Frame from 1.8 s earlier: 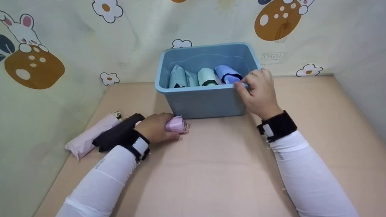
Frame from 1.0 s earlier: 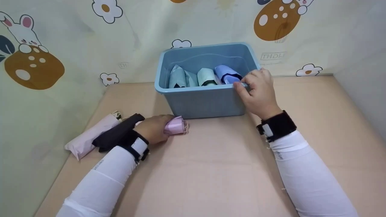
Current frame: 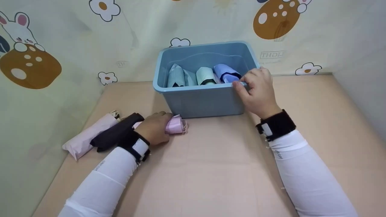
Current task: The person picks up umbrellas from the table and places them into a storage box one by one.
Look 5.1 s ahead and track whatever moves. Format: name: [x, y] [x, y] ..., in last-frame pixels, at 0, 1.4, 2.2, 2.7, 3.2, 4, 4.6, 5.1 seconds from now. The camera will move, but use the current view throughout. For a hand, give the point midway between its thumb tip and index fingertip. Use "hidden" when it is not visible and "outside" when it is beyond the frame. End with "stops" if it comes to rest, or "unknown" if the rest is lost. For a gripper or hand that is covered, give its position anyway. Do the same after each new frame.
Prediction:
small pink folded umbrella: [165, 126] [171, 126] [173, 126] [175, 125] [174, 125] [172, 125] [166, 120] [163, 112]
left hand: [168, 128] [179, 129] [181, 129] [181, 129] [181, 129] [182, 130] [177, 126] [175, 120]

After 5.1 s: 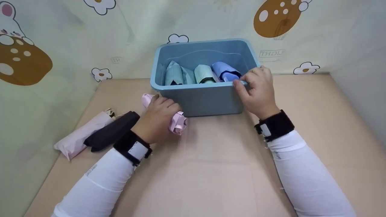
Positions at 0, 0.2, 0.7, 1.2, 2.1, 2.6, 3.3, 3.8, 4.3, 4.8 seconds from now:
small pink folded umbrella: [164, 113] [158, 108] [161, 86] [181, 65] [197, 72] stops
black folded umbrella: [112, 131] [112, 131] hidden hidden hidden [112, 131] [113, 132] [116, 121] [134, 100] [168, 77]
left hand: [173, 120] [171, 116] [169, 91] [182, 71] [156, 86] [132, 125] [132, 127] [136, 115] [153, 96] [177, 82]

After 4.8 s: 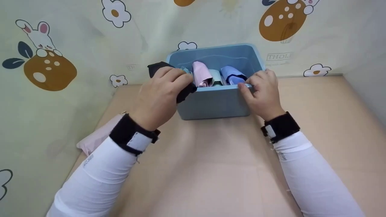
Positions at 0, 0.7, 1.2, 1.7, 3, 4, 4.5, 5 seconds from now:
black folded umbrella: [173, 80] [187, 72] [191, 74] [193, 74] [196, 75] [191, 74] stops
left hand: [184, 85] [194, 75] [196, 75] [198, 77] [200, 81] [180, 84] [144, 110] [123, 123]

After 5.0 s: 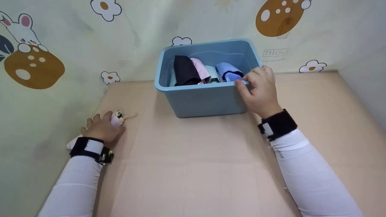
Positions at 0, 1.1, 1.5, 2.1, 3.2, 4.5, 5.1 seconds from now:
pale pink umbrella with cream handle: [96, 131] [99, 131] [101, 130] [103, 125] [128, 110] [134, 94] [144, 89]
left hand: [116, 121] [114, 126] [116, 126] [119, 122] [139, 111] [147, 95] [155, 89]

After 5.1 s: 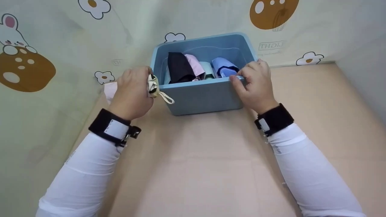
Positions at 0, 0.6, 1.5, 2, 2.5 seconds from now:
pale pink umbrella with cream handle: [131, 89] [137, 90] [145, 67] [174, 64] hidden
left hand: [148, 88] [151, 88] [159, 70] [187, 68] unknown

